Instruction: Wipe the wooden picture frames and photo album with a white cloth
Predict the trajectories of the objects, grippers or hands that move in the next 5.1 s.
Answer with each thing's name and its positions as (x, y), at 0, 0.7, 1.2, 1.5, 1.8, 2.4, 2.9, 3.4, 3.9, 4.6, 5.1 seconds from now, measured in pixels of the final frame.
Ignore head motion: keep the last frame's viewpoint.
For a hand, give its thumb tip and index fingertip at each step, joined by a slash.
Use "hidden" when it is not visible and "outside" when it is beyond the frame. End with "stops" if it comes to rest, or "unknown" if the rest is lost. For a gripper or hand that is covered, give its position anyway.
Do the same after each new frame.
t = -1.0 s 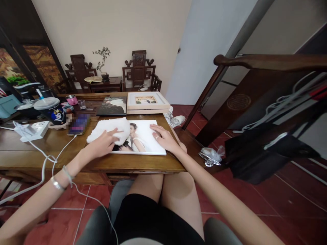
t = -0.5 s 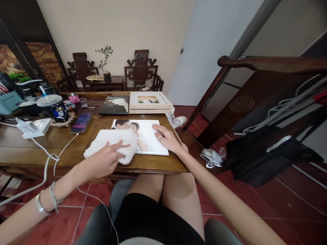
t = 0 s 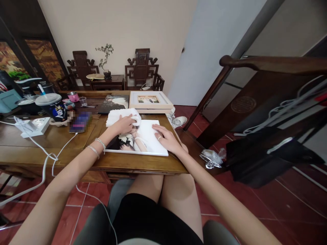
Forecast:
white cloth: (123, 118) (123, 138) (128, 119) (127, 137) (127, 146) (133, 118) (132, 150) (134, 124) (140, 149) (137, 122) (136, 119)
left hand: (130, 125)/(134, 128) (129, 150)/(134, 155) (136, 124)/(136, 128) (135, 152)/(141, 152) (135, 163)/(141, 163) (139, 125)/(142, 128) (140, 168)/(146, 166) (141, 134)/(145, 136) (143, 168)/(148, 171) (140, 126)/(144, 130) (145, 122)/(148, 124)

